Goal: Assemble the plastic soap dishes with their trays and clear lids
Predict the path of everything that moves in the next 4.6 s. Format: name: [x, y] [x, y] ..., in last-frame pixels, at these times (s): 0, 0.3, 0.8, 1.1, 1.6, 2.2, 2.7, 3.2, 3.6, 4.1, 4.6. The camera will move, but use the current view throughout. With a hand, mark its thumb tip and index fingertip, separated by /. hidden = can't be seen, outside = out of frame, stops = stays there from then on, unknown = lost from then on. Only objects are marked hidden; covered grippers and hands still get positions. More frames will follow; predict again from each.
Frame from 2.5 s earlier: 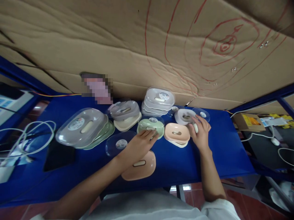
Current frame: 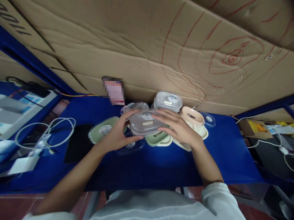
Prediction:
green soap dish: [104, 131] [104, 131] [104, 131] [104, 131] [107, 129] [109, 130] [111, 134] [186, 124] [181, 129] stops
clear lid with sticker: [105, 130] [105, 130] [105, 130] [105, 130] [106, 126] [107, 119] [108, 118] [107, 121] stops
gray soap dish: [147, 123] [143, 120] [142, 118] [134, 105] [129, 104] stops
clear lid with sticker: [147, 118] [143, 113] [143, 112] [143, 112] [143, 112] [143, 112] [143, 112] [143, 112] [143, 112] [143, 112] hidden
cream tray: hidden hidden hidden [134, 119] [131, 130] [127, 144] [127, 144] [136, 141] [137, 146] stops
clear lid with sticker: [170, 100] [170, 100] [170, 100] [170, 100] [170, 100] [170, 100] [170, 100] [170, 100] [170, 100] [174, 98] [193, 110]
left hand: [142, 137]/[139, 111] [139, 133]/[130, 107] [141, 131]/[136, 109] [138, 128]/[126, 104] [113, 132]/[106, 117] [108, 121]/[110, 115] [105, 122]/[108, 116] [142, 157]/[149, 148] [151, 140]/[156, 136] [167, 117]/[172, 109] [163, 111]/[161, 109]
right hand: [159, 129]/[151, 116] [155, 122]/[151, 114] [141, 129]/[141, 123] [138, 116]/[134, 112] [120, 146]/[116, 136] [110, 139]/[107, 133] [113, 141]/[116, 137] [185, 138]/[181, 128] [176, 114]/[176, 100] [182, 102]/[180, 94] [191, 108]/[193, 102]

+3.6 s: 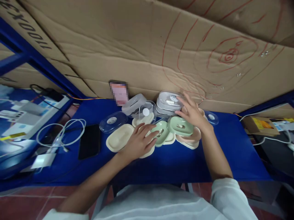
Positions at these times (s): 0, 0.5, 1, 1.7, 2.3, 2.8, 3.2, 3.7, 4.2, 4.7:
gray soap dish: [170, 101] [172, 103] [166, 104] [160, 100] [158, 95] [154, 100] [153, 101] [151, 102] [146, 108] [142, 112]
clear lid with sticker: [172, 98] [174, 97] [193, 108] hidden hidden hidden hidden hidden hidden hidden
cream tray: hidden hidden [169, 114] [156, 125] stops
gray soap dish: hidden hidden hidden [172, 110] [168, 109] [168, 110] [169, 107] [170, 108] [172, 104] [178, 108]
clear lid with sticker: hidden hidden hidden hidden [168, 107] [168, 107] [171, 103] [171, 104] [172, 101] [173, 100]
left hand: [154, 138]/[159, 133] [169, 116]/[172, 108] [165, 111]/[163, 109] [159, 111]/[165, 99] [156, 103]/[158, 98] [154, 103]/[157, 99] [152, 106]/[155, 102] [155, 111]/[158, 104] [161, 112]/[164, 110] [161, 114]/[165, 110]
right hand: [176, 112]/[176, 99] [181, 101]/[180, 93] [192, 106]/[193, 101] [173, 111]/[171, 102] [168, 117]/[163, 112] [170, 118]/[161, 114] [174, 110]/[168, 106] [169, 116]/[164, 111] [174, 109]/[171, 105] [182, 107]/[173, 101]

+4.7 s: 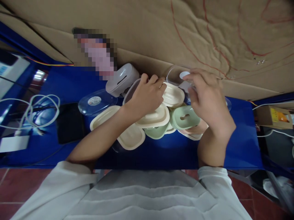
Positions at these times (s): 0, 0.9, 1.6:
gray soap dish: [134, 92] hidden [152, 100]
gray soap dish: [187, 89] [191, 108] [191, 108]
clear lid with sticker: [181, 76] hidden [195, 87]
left hand: [161, 96]/[168, 91] [166, 98]/[171, 81] [164, 80]/[162, 55]
right hand: [193, 89]/[181, 77] [184, 78]/[182, 86] [183, 87]/[183, 66]

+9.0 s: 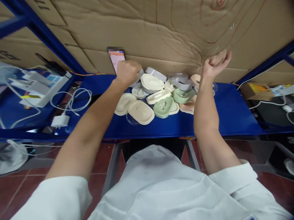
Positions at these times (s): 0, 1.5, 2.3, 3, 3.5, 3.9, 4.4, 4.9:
green soap dish: [163, 107] [163, 104] [164, 107] [157, 124] [158, 125] [157, 123] [159, 122] [159, 122]
clear lid with sticker: [132, 119] [132, 119] [132, 119] [132, 119] [135, 112] [151, 119] [158, 120] [158, 120]
cream tray: [141, 112] [137, 112] [159, 127] hidden hidden hidden hidden hidden
left hand: [138, 67]/[134, 72] [139, 123]/[139, 118] [152, 138]/[156, 132] [151, 134]/[153, 125] [137, 127]/[138, 118] [144, 132]/[146, 127] [152, 131]/[155, 121] [152, 132]/[156, 123]
right hand: [191, 105]/[183, 106] [162, 116]/[158, 114] [171, 112]/[164, 110] [160, 135]/[155, 126] [164, 134]/[159, 125] [162, 133]/[167, 113] [162, 132]/[165, 117] [163, 133]/[165, 120]

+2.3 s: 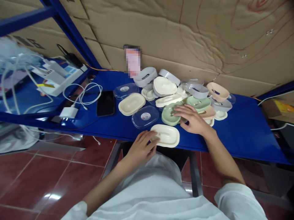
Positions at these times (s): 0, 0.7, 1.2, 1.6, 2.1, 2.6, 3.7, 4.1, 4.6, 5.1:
green soap dish: [173, 114] [163, 131] [163, 132] [163, 130] [165, 129] [165, 129] [239, 130] stops
clear lid with sticker: [146, 117] [146, 117] [142, 117] [158, 127] [165, 128] [165, 127] [240, 128] stops
peach soap dish: [207, 112] [207, 112] [207, 112] [207, 112] [207, 112] [207, 112] [207, 112] [197, 121] [179, 131] [164, 133]
cream tray: [209, 122] [209, 122] [209, 122] [209, 122] [209, 122] [209, 122] [209, 122] [205, 125] [198, 131] [196, 132]
cream tray: [132, 104] [132, 104] [132, 104] [132, 104] [132, 104] [132, 104] [140, 118] [166, 136] [163, 134] hidden
left hand: [155, 145]/[160, 140] [155, 141]/[158, 132] [141, 131]/[144, 122] [148, 138]/[151, 134] [157, 138]/[161, 129] [156, 139]/[163, 131] [139, 130]/[142, 125] [159, 144]/[164, 139] [161, 143]/[165, 131] [156, 143]/[157, 136]
right hand: [180, 120]/[172, 117] [164, 144]/[160, 133] [168, 144]/[164, 134] [166, 142]/[175, 122] [167, 142]/[173, 126] [168, 142]/[172, 130] [214, 128]/[223, 117] [194, 127]/[193, 122] [174, 144]/[170, 141] [168, 146]/[166, 135]

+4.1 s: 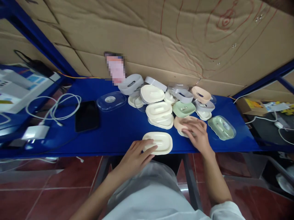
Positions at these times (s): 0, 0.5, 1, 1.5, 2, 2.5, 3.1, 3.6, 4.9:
clear lid with sticker: hidden hidden hidden [158, 121] [157, 121] [152, 125] [143, 137] [142, 137] [118, 124]
peach soap dish: [187, 125] [170, 138] [156, 141] [136, 139] [144, 141] [143, 140] [142, 139] [141, 139] [117, 126]
cream tray: [191, 129] [188, 135] [186, 136] [186, 136] [186, 136] [186, 136] [186, 136] [186, 136] [153, 144]
green soap dish: [184, 109] [184, 109] [184, 109] [184, 109] [184, 109] [184, 109] [184, 109] [184, 109] [161, 136]
left hand: [152, 153]/[156, 148] [153, 152]/[156, 139] [148, 153]/[149, 145] [128, 150]/[128, 144] [136, 151]/[136, 145] [137, 150]/[136, 141] [133, 148]/[135, 138] [134, 149]/[134, 137] [146, 149]/[150, 139]
right hand: [184, 130]/[183, 126] [166, 150]/[162, 148] [161, 153]/[158, 142] [160, 133]/[160, 120] [162, 131]/[160, 128] [156, 138]/[155, 126] [150, 152]/[143, 142] [152, 148]/[141, 142] [165, 146]/[161, 142]

